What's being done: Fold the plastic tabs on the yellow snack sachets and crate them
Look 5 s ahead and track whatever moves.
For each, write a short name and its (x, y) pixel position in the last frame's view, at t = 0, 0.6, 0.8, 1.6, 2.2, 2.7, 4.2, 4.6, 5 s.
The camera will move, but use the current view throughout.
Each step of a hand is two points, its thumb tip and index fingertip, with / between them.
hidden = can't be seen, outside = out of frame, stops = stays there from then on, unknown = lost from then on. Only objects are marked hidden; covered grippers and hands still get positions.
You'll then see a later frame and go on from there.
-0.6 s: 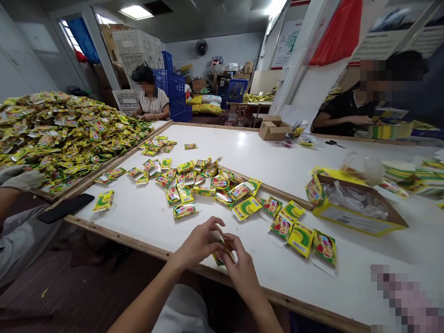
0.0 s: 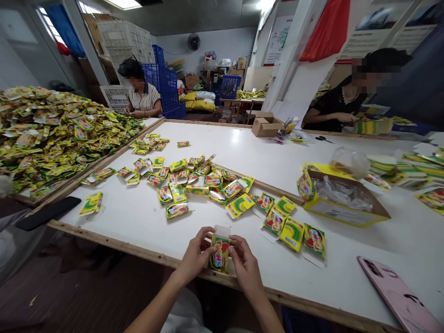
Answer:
yellow-green snack sachet: (219, 253) (218, 253) (217, 253) (216, 255) (236, 262) hidden hidden hidden hidden
yellow-green snack sachet: (177, 211) (177, 211) (177, 211) (177, 211) (177, 211) (197, 223) (227, 258) (229, 257) (255, 269)
left hand: (219, 246)/(217, 233) (218, 239)/(218, 235) (218, 238)/(219, 235) (218, 242)/(221, 239) (212, 239)/(209, 220) (200, 228)/(197, 212) (230, 241)/(232, 239) (232, 239)/(235, 237) (233, 245)/(235, 236)
right hand: (229, 245)/(228, 237) (226, 241)/(223, 237) (225, 241)/(223, 239) (225, 246)/(223, 241) (251, 257)/(248, 248) unknown

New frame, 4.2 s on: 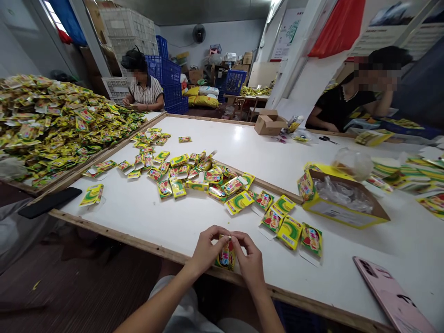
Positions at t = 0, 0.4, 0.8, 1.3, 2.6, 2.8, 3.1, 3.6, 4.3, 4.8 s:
yellow-green snack sachet: (225, 253) (227, 252) (252, 265) hidden hidden hidden hidden hidden hidden hidden
yellow-green snack sachet: (239, 203) (239, 203) (239, 203) (245, 203) (223, 253) (223, 253) (224, 252) (241, 259) hidden hidden
yellow-green snack sachet: (273, 220) (273, 220) (273, 220) (273, 220) (273, 220) (273, 220) (273, 220) (273, 220) (274, 216) (227, 246)
left hand: (228, 237)/(230, 235) (230, 235)/(233, 233) (231, 240)/(233, 232) (239, 210)/(238, 206) (224, 239)/(228, 235) (225, 236)/(228, 234) (227, 232)/(228, 234) (228, 252)/(224, 227) (224, 247)/(225, 233) (227, 242)/(221, 224)
right hand: (233, 238)/(230, 236) (234, 236)/(234, 235) (266, 258)/(264, 255) (305, 288)/(308, 280) (230, 240)/(227, 234) (230, 239)/(228, 235) (232, 234)/(229, 234) (252, 253)/(249, 248) (262, 232)/(262, 222) (238, 243)/(240, 232)

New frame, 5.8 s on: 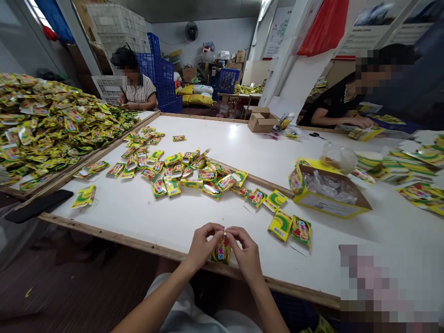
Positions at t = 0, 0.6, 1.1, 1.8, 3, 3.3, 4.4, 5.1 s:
yellow-green snack sachet: (281, 225) (281, 225) (281, 225) (281, 225) (280, 225) (275, 222) (221, 244) (220, 246)
left hand: (223, 231)/(225, 231) (223, 232)/(224, 230) (223, 235)/(222, 228) (223, 236)/(221, 227) (221, 237)/(222, 233) (220, 235)/(220, 231) (220, 234)/(218, 224) (221, 229)/(222, 229)
right hand: (229, 234)/(226, 233) (227, 232)/(226, 231) (227, 227)/(228, 231) (229, 228)/(233, 233) (276, 232)/(285, 232) (266, 221)/(276, 222) (228, 232)/(231, 222) (226, 230)/(225, 229)

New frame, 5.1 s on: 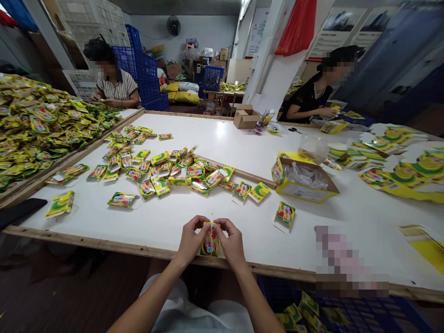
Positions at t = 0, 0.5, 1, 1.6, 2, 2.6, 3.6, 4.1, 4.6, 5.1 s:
yellow-green snack sachet: (210, 240) (209, 239) (234, 246) hidden hidden hidden hidden hidden hidden hidden
yellow-green snack sachet: (284, 216) (284, 216) (284, 216) (284, 214) (225, 226) (206, 234) (202, 236) (215, 242) hidden hidden
yellow-green snack sachet: (160, 186) (160, 186) (160, 186) (160, 186) (160, 186) (160, 186) (160, 186) (160, 186) (165, 191) (198, 234)
left hand: (210, 224)/(211, 223) (210, 224)/(210, 224) (209, 229)/(210, 221) (207, 228)/(209, 225) (220, 241)/(218, 221) (208, 231)/(205, 217) (204, 221)/(205, 221) (197, 221)/(200, 216) (181, 206)/(176, 198) (192, 219)/(188, 215)
right hand: (214, 224)/(214, 223) (214, 222)/(214, 225) (242, 236)/(240, 233) (281, 230)/(278, 224) (233, 231)/(229, 231) (213, 229)/(217, 222) (207, 220)/(207, 222) (225, 232)/(222, 231) (245, 254)/(244, 250) (203, 221)/(206, 215)

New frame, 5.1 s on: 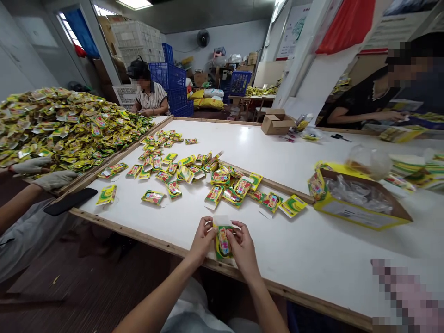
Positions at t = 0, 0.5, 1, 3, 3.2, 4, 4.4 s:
yellow-green snack sachet: (224, 241) (231, 248) (234, 247) hidden hidden hidden hidden
yellow-green snack sachet: (214, 195) (214, 195) (214, 195) (214, 195) (222, 193) (244, 245) (239, 243)
left hand: (217, 225)/(213, 220) (232, 236)/(234, 234) (235, 239)/(232, 236) (218, 204)/(207, 190) (217, 206)/(211, 191) (237, 239)/(234, 232) (233, 237)/(233, 229)
right hand: (228, 229)/(231, 223) (238, 237)/(234, 234) (242, 239)/(240, 238) unknown

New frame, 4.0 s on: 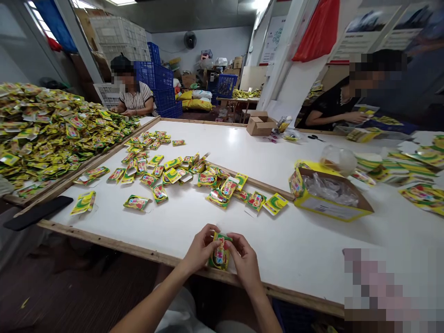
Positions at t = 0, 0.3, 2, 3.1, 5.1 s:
yellow-green snack sachet: (160, 193) (160, 193) (181, 200) (214, 251) hidden
yellow-green snack sachet: (137, 203) (137, 203) (137, 203) (137, 203) (216, 239)
left hand: (223, 241)/(220, 234) (218, 239)/(219, 231) (181, 202)/(177, 193) (216, 236)/(216, 230) (221, 245)/(212, 227)

